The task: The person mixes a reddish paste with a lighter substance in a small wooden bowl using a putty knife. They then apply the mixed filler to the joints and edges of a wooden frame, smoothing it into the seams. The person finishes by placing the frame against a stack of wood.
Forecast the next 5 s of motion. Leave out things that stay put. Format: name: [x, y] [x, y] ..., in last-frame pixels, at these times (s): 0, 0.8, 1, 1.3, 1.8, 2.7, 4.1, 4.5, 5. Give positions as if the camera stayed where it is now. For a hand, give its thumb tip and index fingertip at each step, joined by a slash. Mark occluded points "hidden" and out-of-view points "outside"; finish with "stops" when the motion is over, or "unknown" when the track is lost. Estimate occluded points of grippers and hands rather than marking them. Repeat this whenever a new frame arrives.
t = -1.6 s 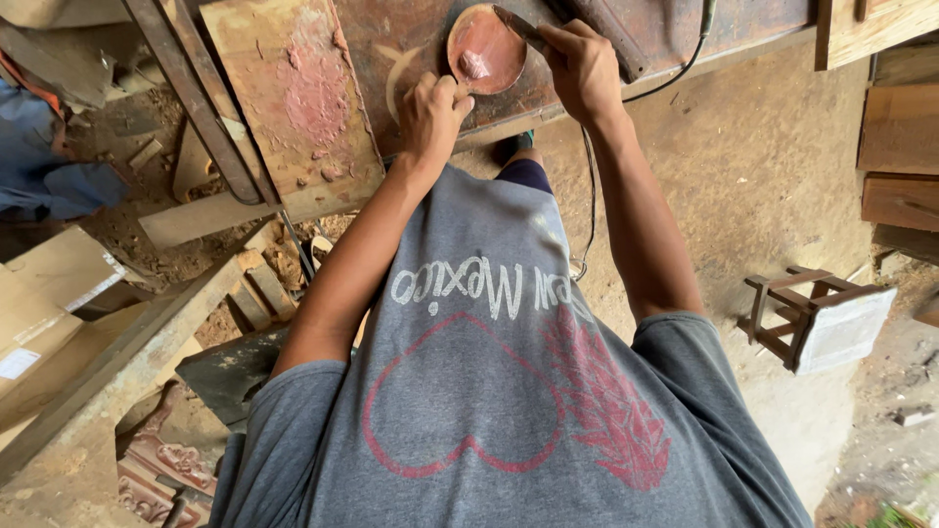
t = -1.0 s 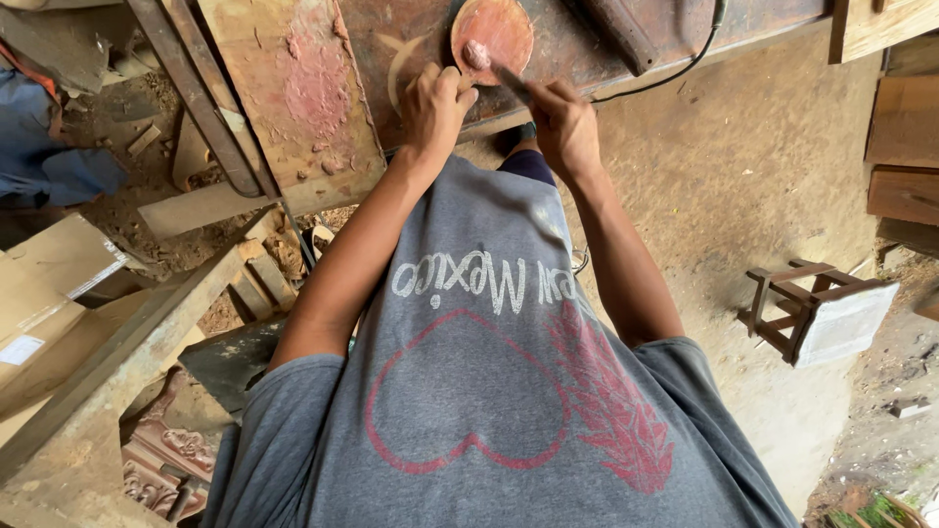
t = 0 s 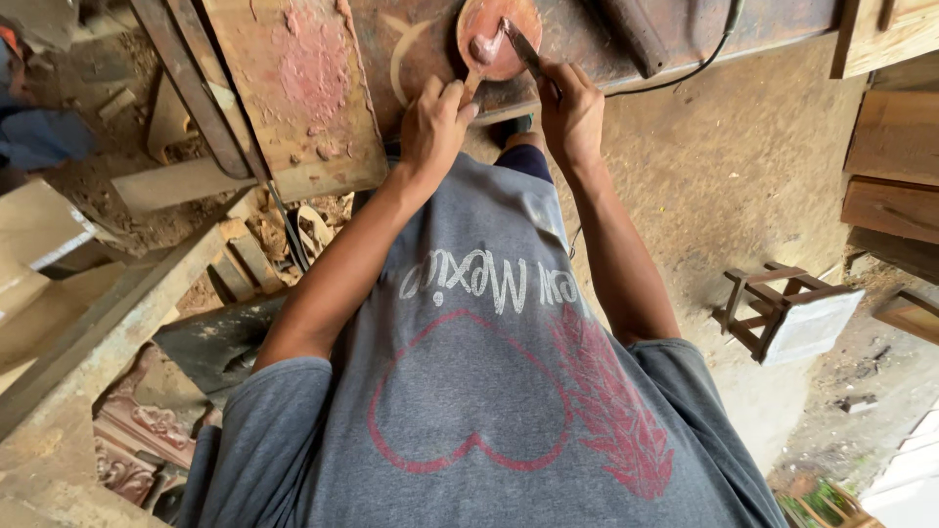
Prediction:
round wooden bowl with handle holding pink filler: [499, 35] [491, 38] [492, 39] [495, 36] [497, 37] [489, 37] [501, 35] [502, 31] [523, 56]
metal putty knife: [525, 51] [493, 100] [529, 39] [525, 47] [531, 45] [530, 47] [527, 49] [583, 39] [552, 107]
right hand: [543, 82]/[541, 73] [518, 119]/[512, 103] [545, 71]/[538, 58] [538, 65]/[524, 64] [534, 51]/[526, 56] [549, 77]/[544, 62] [556, 82]/[537, 58] [601, 83]/[586, 56] [550, 142]/[558, 123]

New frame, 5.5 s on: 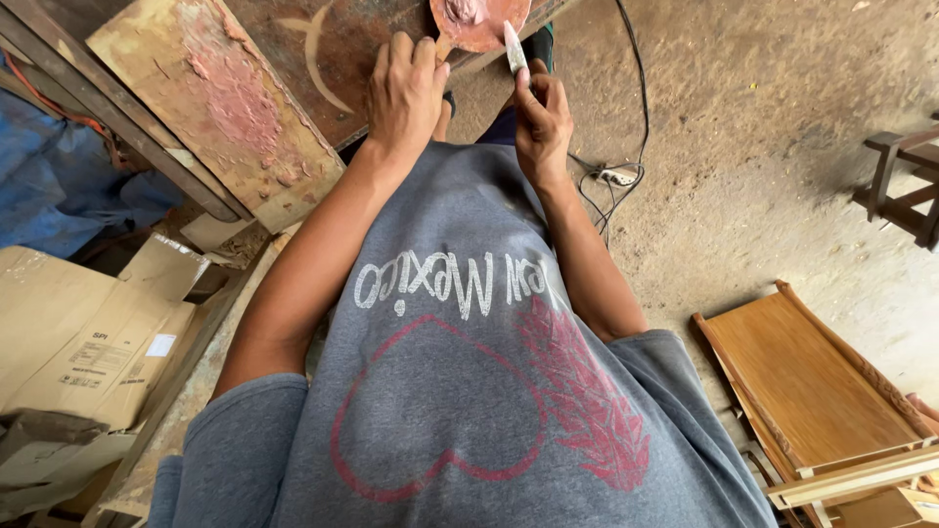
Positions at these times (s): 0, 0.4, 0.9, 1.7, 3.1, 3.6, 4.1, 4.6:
round wooden bowl with handle holding pink filler: [480, 15] [480, 10] [483, 6] [475, 1] [468, 5] outside stops
metal putty knife: [515, 53] [516, 56] [512, 80] [521, 63] [525, 53] [492, 7] [537, 16] [529, 58]
right hand: [522, 99]/[518, 71] [522, 101]/[517, 78] [529, 124]/[525, 99] [537, 104]/[531, 79] [542, 77]/[539, 60] [524, 30]/[510, 11] [561, 37]/[552, 28] [535, 73]/[533, 62]

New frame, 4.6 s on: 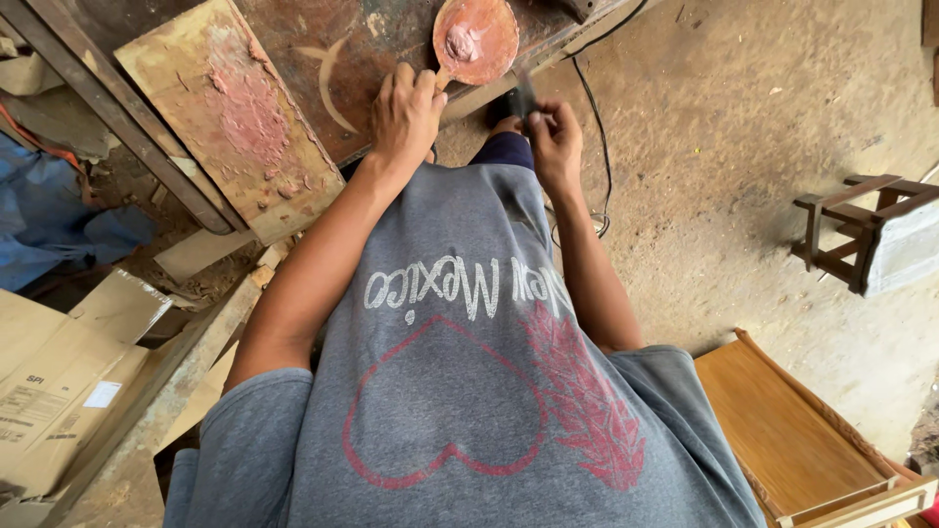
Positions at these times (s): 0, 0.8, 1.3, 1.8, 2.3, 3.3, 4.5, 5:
metal putty knife: [525, 97] [535, 68] [519, 72] [521, 78] [526, 82] [513, 62] [543, 74] [524, 92]
right hand: [531, 110]/[529, 100] [554, 97]/[547, 78] [523, 97]/[524, 84] [532, 107]/[533, 91] [529, 97]/[529, 83] [526, 103]/[523, 84] [560, 94]/[566, 88] [539, 97]/[542, 88]

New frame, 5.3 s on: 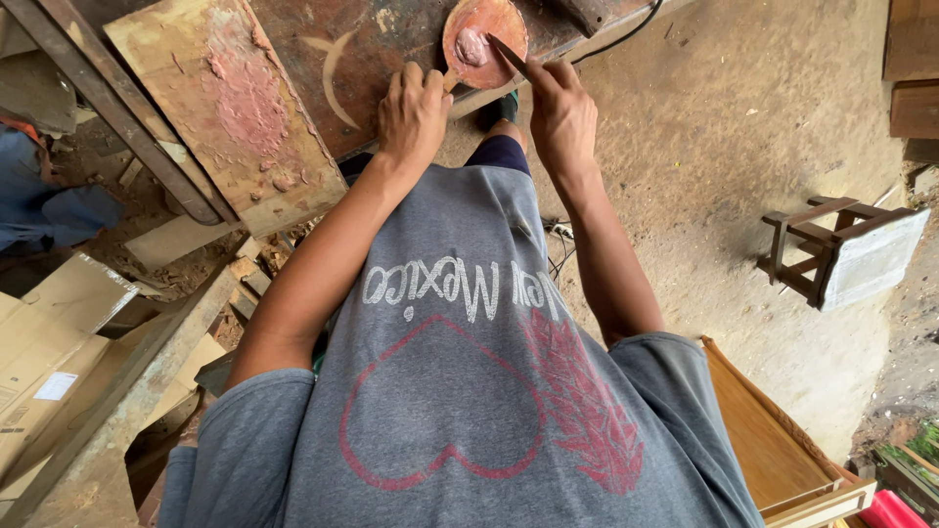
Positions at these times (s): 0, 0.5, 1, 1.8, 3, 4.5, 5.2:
metal putty knife: [509, 56] [549, 106] [537, 104] [520, 83] [515, 97] [552, 85] [500, 66]
left hand: [448, 94]/[433, 84] [451, 95]/[435, 85] [448, 94]/[434, 82] [449, 102]/[436, 93] [443, 87]/[432, 59] [451, 91]/[441, 66] [441, 84]/[426, 60]
right hand: [540, 82]/[527, 66] [560, 127]/[559, 111] [551, 133]/[549, 117] [525, 124]/[526, 104] [521, 107]/[525, 117] [564, 119]/[563, 106] [513, 90]/[514, 92]

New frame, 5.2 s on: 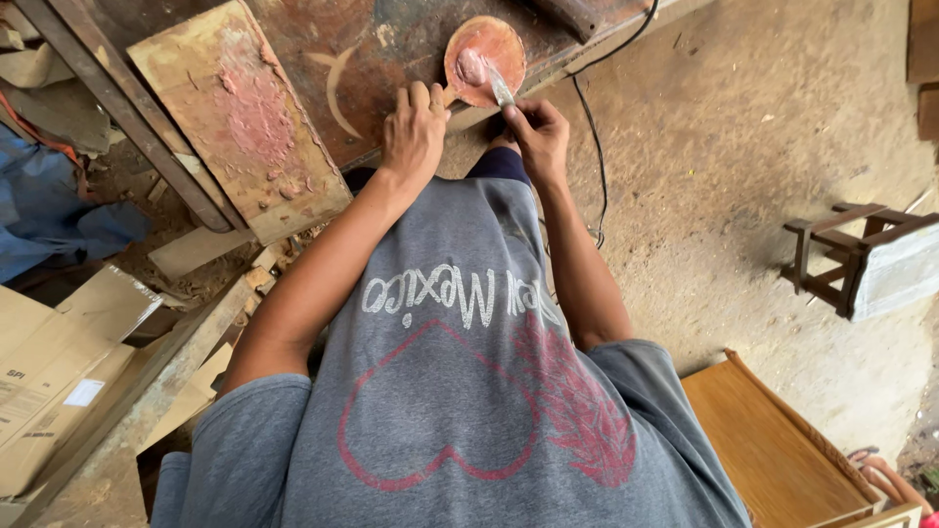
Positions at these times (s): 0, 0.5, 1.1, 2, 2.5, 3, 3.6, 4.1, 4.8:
round wooden bowl with handle holding pink filler: [484, 62] [490, 63] [493, 62] [456, 80] [201, 141] [135, 96] outside outside outside
metal putty knife: [500, 89] [531, 117] [524, 105] [522, 103] [569, 251] [600, 243] [607, 3] outside outside
left hand: [445, 108]/[431, 86] [450, 109]/[439, 84] [450, 109]/[439, 82] [414, 126]/[412, 100] [213, 194]/[188, 189] [169, 149]/[176, 158] [435, 14]/[419, 19] outside outside
right hand: [514, 111]/[515, 114] [538, 148]/[541, 135] [527, 133]/[535, 119] [537, 134]/[533, 116] [555, 252]/[566, 258] [586, 239]/[581, 243] outside/[592, 4] [696, 25]/[700, 16] outside

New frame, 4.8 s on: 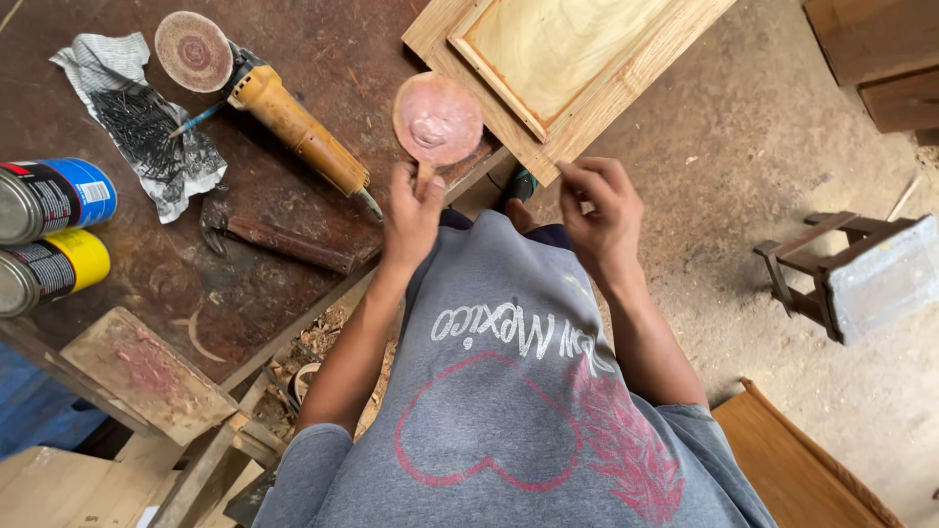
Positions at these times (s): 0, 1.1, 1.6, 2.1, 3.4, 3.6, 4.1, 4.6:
round wooden bowl with handle holding pink filler: [437, 120] [508, 120] [462, 97] [470, 92] [488, 82] stops
metal putty knife: [559, 164] [501, 184] [597, 116] [596, 104] [607, 124] [586, 129] [622, 105] [596, 148]
left hand: [438, 177]/[429, 172] [483, 182]/[467, 167] [457, 155]/[446, 159] [464, 151]/[453, 150] [483, 136]/[467, 130] stops
right hand: [567, 183]/[563, 169] [533, 213]/[531, 192] [597, 145]/[604, 128] [595, 135]/[596, 126] [592, 153]/[602, 136] [577, 149]/[585, 136] [611, 139]/[618, 122] [614, 177]/[610, 161]

